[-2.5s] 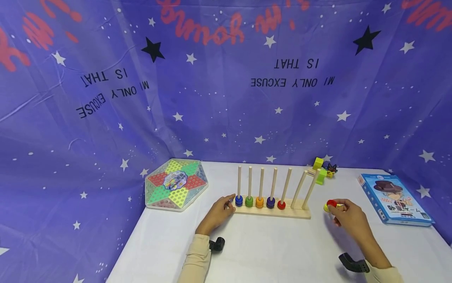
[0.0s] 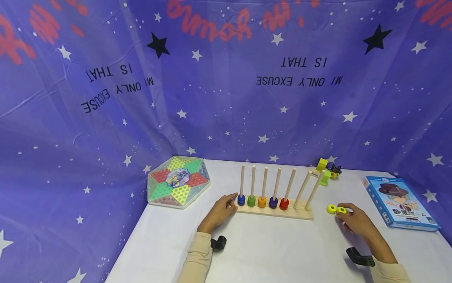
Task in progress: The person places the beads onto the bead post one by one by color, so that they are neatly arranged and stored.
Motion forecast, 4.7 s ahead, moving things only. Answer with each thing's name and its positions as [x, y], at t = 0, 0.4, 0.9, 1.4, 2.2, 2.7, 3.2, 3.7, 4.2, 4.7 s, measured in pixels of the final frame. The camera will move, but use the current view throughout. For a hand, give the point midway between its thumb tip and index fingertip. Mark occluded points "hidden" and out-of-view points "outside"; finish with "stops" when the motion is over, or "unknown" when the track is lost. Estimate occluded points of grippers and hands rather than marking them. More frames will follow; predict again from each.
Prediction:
yellow wooden bead: [342, 211] [344, 207] [339, 176] [315, 169] [294, 206] stops
yellow wooden bead: [332, 209] [332, 209] [332, 209] [332, 209] [332, 209] [331, 208] [334, 205] [337, 166] [312, 169] [305, 180]
right hand: [340, 210] [344, 207] [338, 175] [312, 169] [334, 172] [330, 208] [334, 206] [337, 165] [310, 170] [307, 170]

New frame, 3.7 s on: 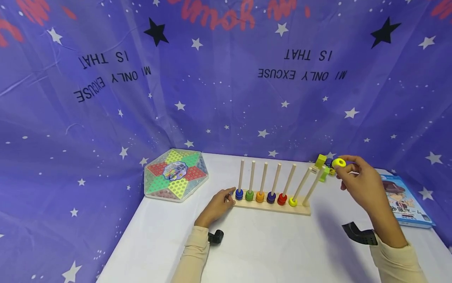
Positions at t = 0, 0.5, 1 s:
yellow wooden bead: [339, 164] [313, 166] [306, 177]
right hand: [339, 162] [311, 167] [308, 167]

